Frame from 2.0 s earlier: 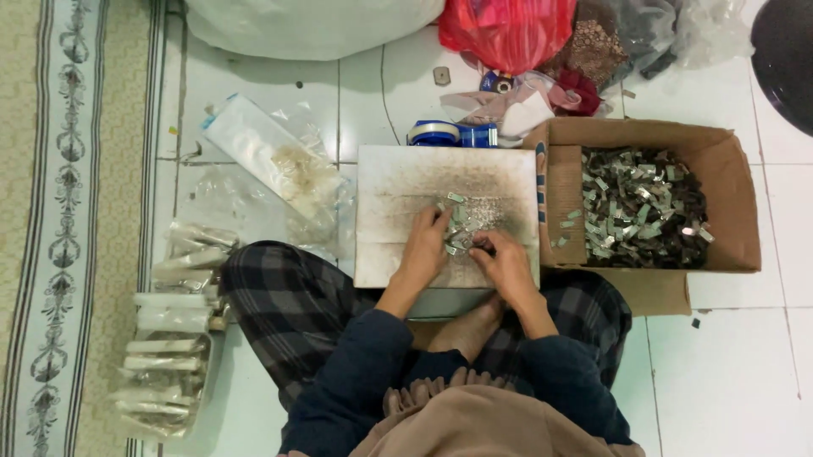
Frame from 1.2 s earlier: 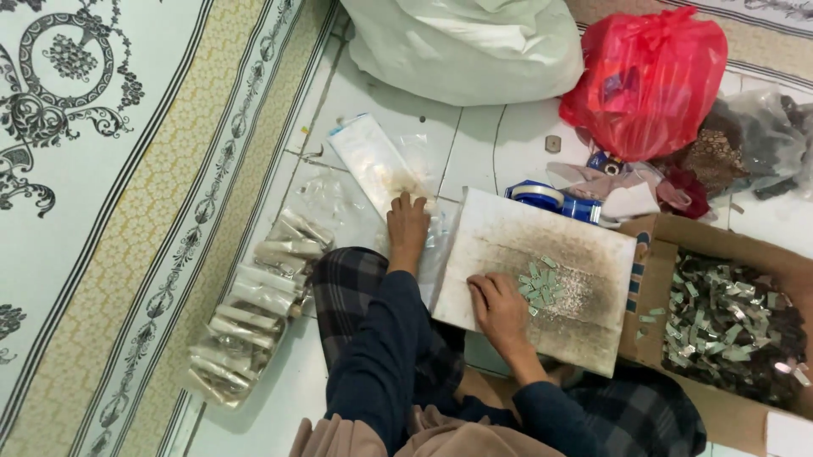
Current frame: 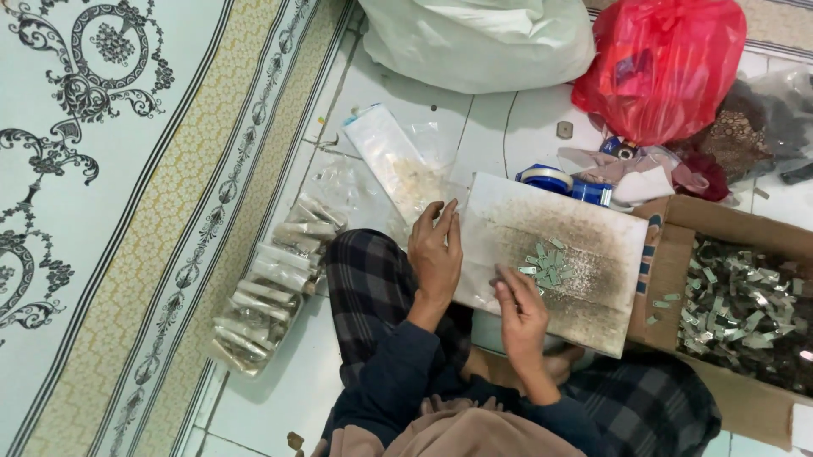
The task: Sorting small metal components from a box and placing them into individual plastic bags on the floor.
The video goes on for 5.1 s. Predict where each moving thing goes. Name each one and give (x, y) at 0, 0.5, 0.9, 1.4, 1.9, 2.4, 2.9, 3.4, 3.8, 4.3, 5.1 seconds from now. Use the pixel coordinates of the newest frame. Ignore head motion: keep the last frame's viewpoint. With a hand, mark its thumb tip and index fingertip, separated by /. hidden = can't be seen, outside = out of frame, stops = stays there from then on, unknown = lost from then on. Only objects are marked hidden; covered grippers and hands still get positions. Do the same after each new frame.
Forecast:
small clear plastic bag: (467, 260) (497, 257) (499, 262) (500, 251) (517, 262) (520, 257) (530, 259) (526, 258) stops
bunch of small metal clips: (546, 265) (546, 265) (546, 265) (546, 265) (546, 265) (541, 255) (556, 259) (553, 259) (553, 260) (570, 259) (554, 253)
left hand: (456, 217)/(457, 198) (545, 302)/(540, 271) (538, 317)/(544, 267) (510, 290)/(522, 258) (494, 273)/(510, 251) (500, 261)/(510, 241) (518, 272)/(538, 269) (513, 271)/(534, 250) (512, 272)/(531, 251) (523, 269)/(538, 246) (506, 262)/(526, 243)
right hand: (498, 285)/(497, 264) (540, 284)/(544, 286) (533, 288)/(540, 295) (533, 295)/(541, 285) (556, 277)/(560, 264) (542, 258)/(551, 250) (589, 262)/(587, 250) (557, 263)/(562, 259) (555, 270)/(561, 266) (562, 263)/(569, 254) (535, 254)/(535, 245)

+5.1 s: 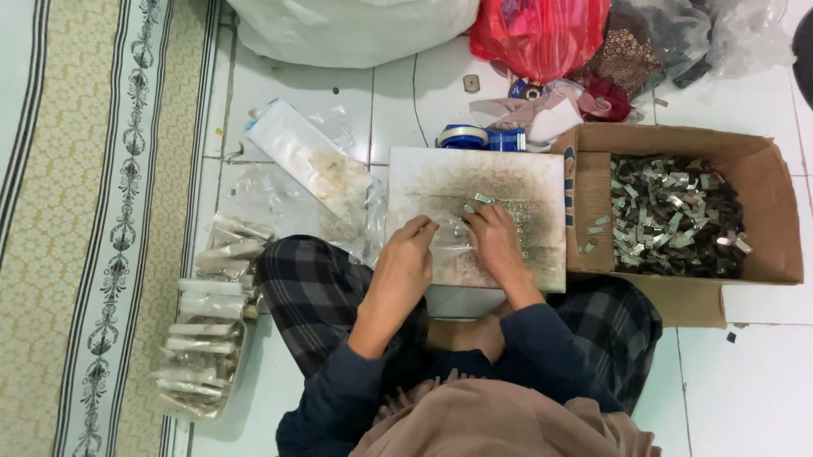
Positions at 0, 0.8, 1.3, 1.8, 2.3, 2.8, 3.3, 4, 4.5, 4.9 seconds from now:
small clear plastic bag: (438, 234) (412, 221) (443, 223) (439, 231) (436, 233) (433, 235) (432, 238) (392, 233) (454, 230) (442, 229)
bunch of small metal clips: (473, 222) (477, 228) (478, 229) (476, 233) (470, 229) (467, 231) (468, 235) (478, 236) (487, 233) (489, 238)
left hand: (424, 244)/(439, 220) (392, 236)/(399, 207) (429, 241)/(439, 206) (424, 246)/(430, 217) (422, 246)/(430, 219) (419, 247)/(425, 221) (417, 248)/(424, 223) (366, 248)/(375, 211) (444, 244)/(451, 215) (425, 241)/(431, 210)
right hand: (464, 226)/(463, 217) (486, 197)/(485, 187) (467, 215)/(474, 210) (477, 222)/(481, 216) (466, 225)/(469, 211) (469, 227)/(469, 214) (467, 232)/(475, 223) (463, 240)/(470, 236) (491, 225)/(492, 216) (495, 232)/(498, 218)

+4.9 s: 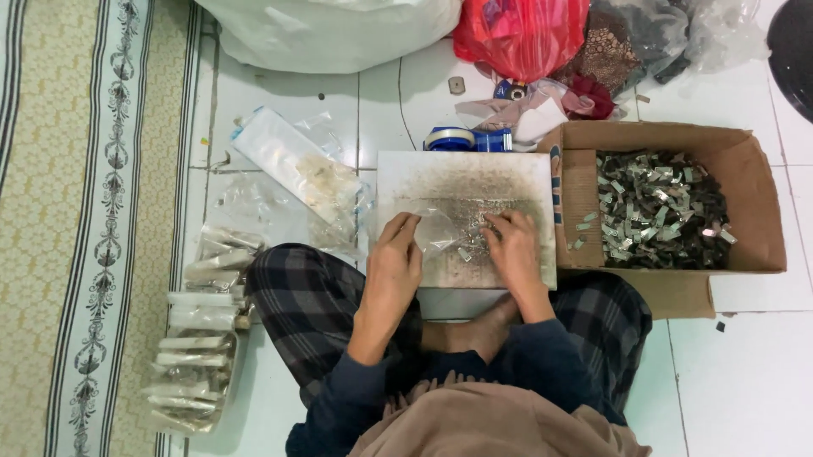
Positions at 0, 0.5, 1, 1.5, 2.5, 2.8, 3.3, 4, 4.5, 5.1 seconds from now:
small clear plastic bag: (429, 231) (419, 222) (412, 219) (436, 223) (434, 223) (449, 224) (455, 227) (461, 246) (468, 248) (457, 227)
bunch of small metal clips: (476, 237) (473, 240) (482, 232) (460, 225) (488, 239) (493, 241) (494, 238) (489, 244) (484, 248) (485, 250)
left hand: (412, 244)/(418, 212) (400, 241)/(408, 210) (395, 237)/(405, 207) (417, 240)/(425, 211) (412, 235)/(429, 209) (425, 231)/(444, 207) (434, 228)/(450, 205) (438, 254)/(452, 231) (451, 256)/(460, 234) (432, 236)/(445, 208)
right hand: (483, 231)/(485, 217) (473, 235)/(478, 233) (477, 236)/(477, 232) (461, 224)/(459, 208) (503, 235)/(508, 233) (511, 238)/(518, 226) (508, 224)/(514, 221) (496, 237)/(503, 239) (494, 242)/(502, 239) (471, 256)/(486, 234)

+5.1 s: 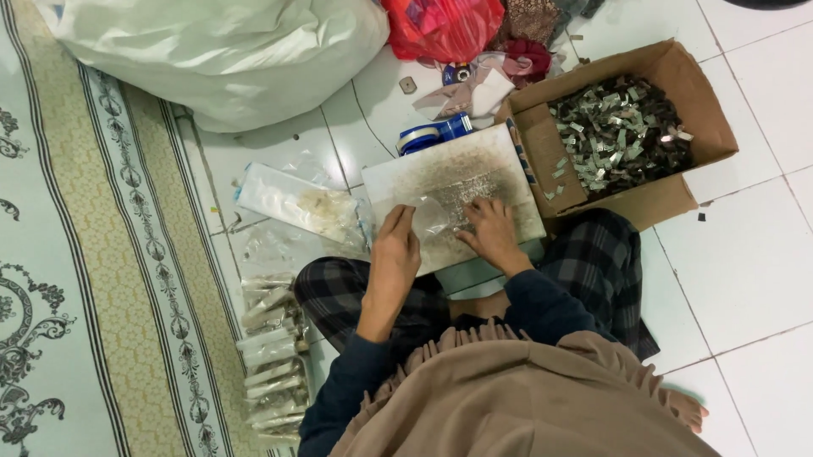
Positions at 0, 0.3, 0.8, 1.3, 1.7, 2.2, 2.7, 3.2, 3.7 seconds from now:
small clear plastic bag: (428, 218) (433, 225) (439, 230) (424, 222) (432, 232) (445, 238) (401, 224) (408, 211) (410, 193)
bunch of small metal clips: (467, 225) (463, 226) (453, 224) (488, 225) (482, 222) (459, 232) (476, 226) (427, 207) (414, 210)
left hand: (408, 234)/(412, 205) (417, 234)/(421, 206) (427, 239)/(429, 215) (406, 237)/(409, 207) (416, 243)/(421, 217) (435, 243)/(439, 219) (380, 241)/(384, 209) (388, 217)/(395, 189) (387, 202)/(383, 171)
right hand: (457, 234)/(464, 210) (457, 231)/(462, 226) (453, 223)/(450, 218) (492, 228)/(492, 214) (489, 225)/(493, 218) (457, 233)/(461, 225) (477, 230)/(476, 222) (436, 208)/(431, 200) (399, 214)/(402, 184)

